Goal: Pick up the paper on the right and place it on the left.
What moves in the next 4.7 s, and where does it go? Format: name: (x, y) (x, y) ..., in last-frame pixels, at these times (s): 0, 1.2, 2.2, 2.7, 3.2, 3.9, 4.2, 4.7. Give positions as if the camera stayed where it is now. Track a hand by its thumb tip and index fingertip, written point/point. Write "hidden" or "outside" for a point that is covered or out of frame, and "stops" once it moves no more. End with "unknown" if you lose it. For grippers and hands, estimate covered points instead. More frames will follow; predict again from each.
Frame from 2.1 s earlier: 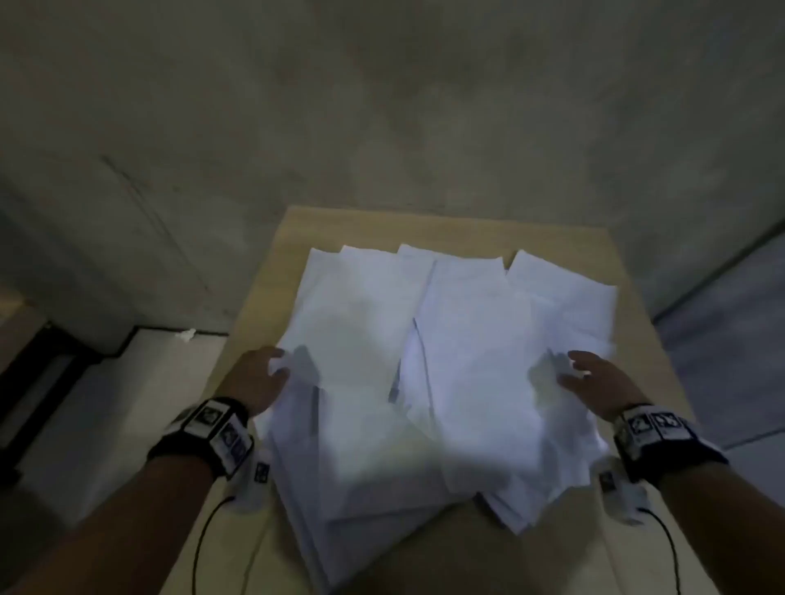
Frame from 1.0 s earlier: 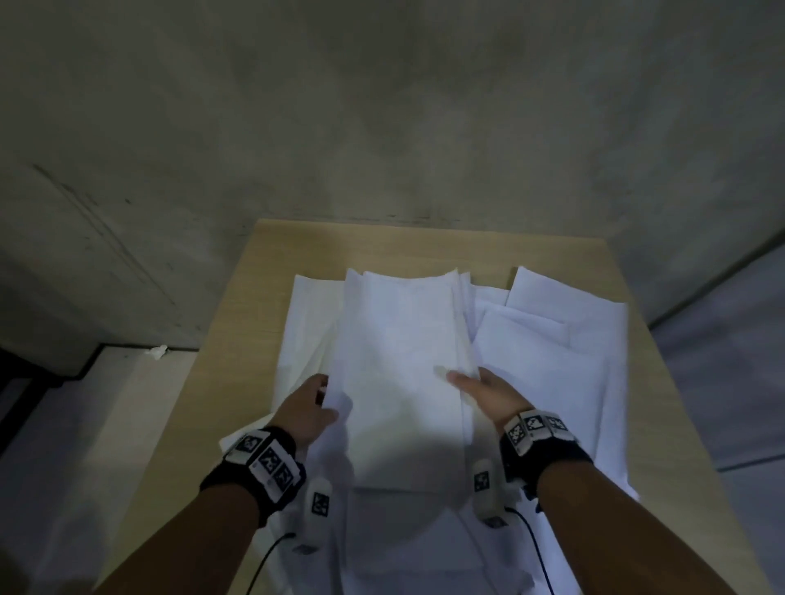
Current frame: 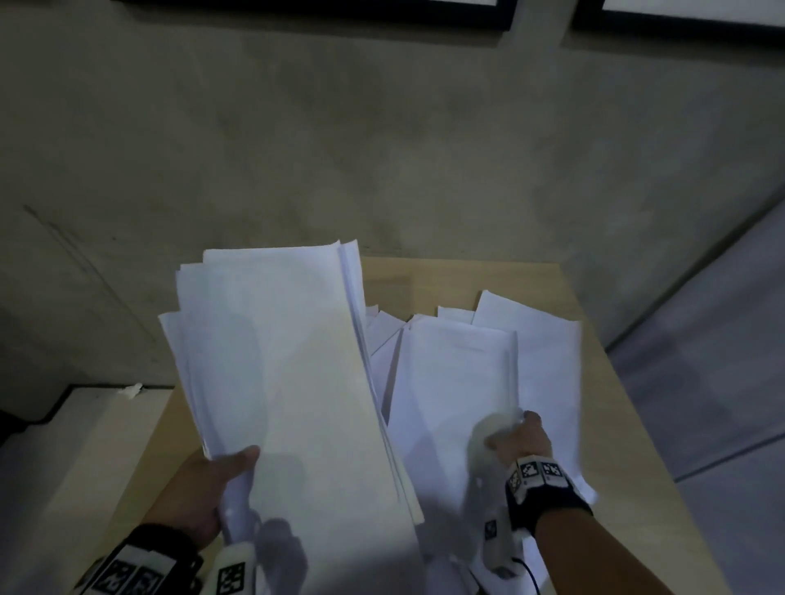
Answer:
stack of white paper: (294, 417) (281, 445) (194, 445) (234, 461) (316, 448) (300, 430) (277, 425) (289, 435)
few white paper sheets: hidden (435, 388) (392, 384) (481, 248) (337, 456) hidden hidden hidden
fanned white paper sheets: (546, 374) (546, 374) (546, 374) (546, 374) (546, 374) (546, 374) (502, 410) (505, 416)
left hand: (257, 452)/(263, 447) (221, 450)/(224, 476) (140, 513)/(150, 516) (185, 498)/(175, 505) (239, 464)/(251, 468) (243, 457)/(241, 451) (222, 454)/(218, 456) (240, 466)/(239, 461)
right hand: (487, 443)/(519, 423) (337, 470)/(330, 438) (423, 401)/(436, 396) (516, 290)/(511, 320) (393, 430)/(386, 395) (461, 397)/(471, 383) (527, 441)/(578, 427) (544, 454)/(557, 449)

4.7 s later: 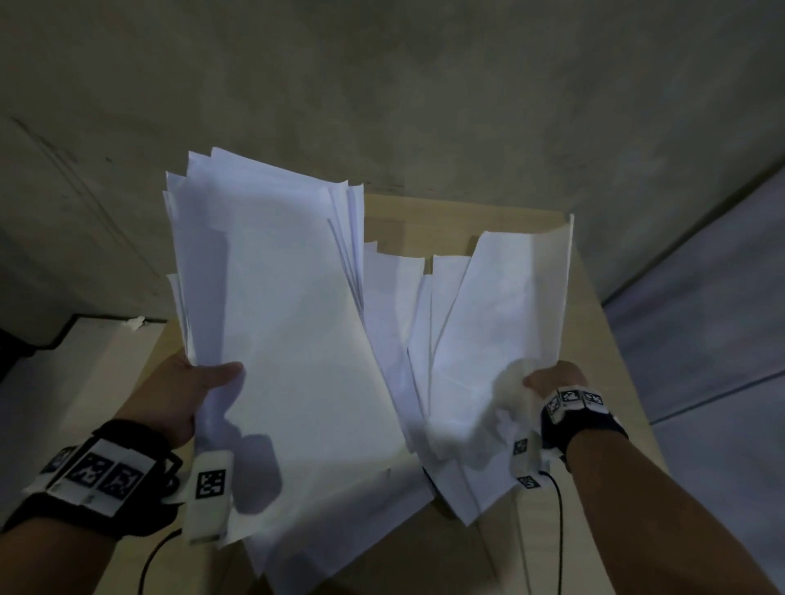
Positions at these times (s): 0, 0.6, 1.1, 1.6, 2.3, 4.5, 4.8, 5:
stack of white paper: (285, 343) (319, 361) (349, 336) (296, 273) (177, 317) hidden (348, 363) (369, 352)
fanned white paper sheets: (493, 343) (536, 199) (377, 321) hidden hidden hidden hidden hidden
creased white paper sheets: (392, 356) (392, 356) (392, 356) (392, 356) (365, 375) (314, 192) (385, 310) hidden
left hand: (238, 368)/(237, 362) (279, 357)/(278, 357) (244, 275)/(289, 295) (236, 311)/(222, 317) (110, 373)/(108, 370) unknown
right hand: (526, 382)/(539, 380) (533, 299)/(527, 284) (426, 340)/(422, 330) (410, 296)/(392, 306) (357, 405)/(371, 411) (417, 251)/(395, 212) (446, 319)/(448, 314) (447, 346)/(452, 318)

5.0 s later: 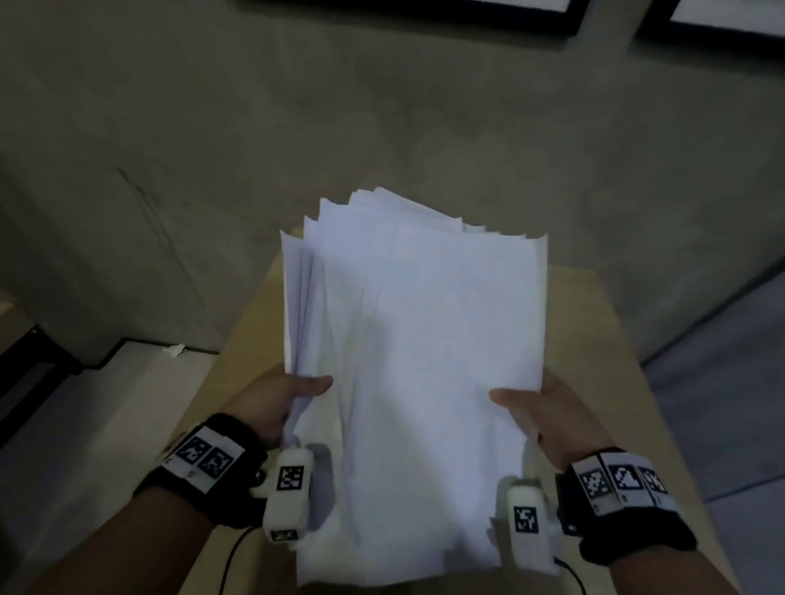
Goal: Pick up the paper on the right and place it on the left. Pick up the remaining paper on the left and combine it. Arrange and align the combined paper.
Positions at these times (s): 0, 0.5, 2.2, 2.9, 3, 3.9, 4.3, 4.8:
stack of white paper: (415, 393) (483, 360) (437, 405) (502, 245) (485, 284) (449, 325) (442, 342) (443, 346)
left hand: (336, 381)/(340, 385) (396, 354)/(398, 374) (360, 409)/(360, 431) (383, 347)/(377, 323) (390, 364)/(378, 336) (392, 308)/(383, 286) (400, 327)/(394, 293) (390, 325)/(390, 301)
right hand: (490, 393)/(494, 366) (523, 397)/(523, 386) (516, 377)/(496, 380) (542, 354)/(572, 381) (527, 374)/(537, 385) (531, 312)/(530, 294) (436, 303)/(471, 217) (553, 327)/(634, 250)

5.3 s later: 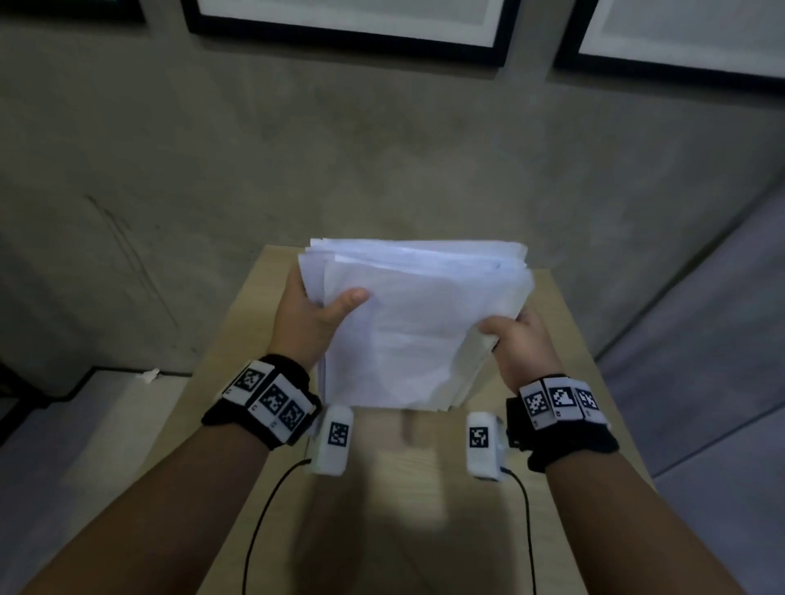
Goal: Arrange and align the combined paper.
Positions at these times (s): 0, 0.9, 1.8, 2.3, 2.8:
stack of white paper: (407, 325) (416, 321) (413, 334) (490, 366) (535, 378)
left hand: (369, 287)/(341, 260) (342, 288)/(324, 275) (358, 366)/(353, 366) (436, 357)/(434, 375) (491, 378)/(482, 391)
right hand: (477, 324)/(478, 294) (482, 349)/(473, 335) (459, 390)/(457, 375) (560, 379)/(555, 379) (598, 404)/(596, 398)

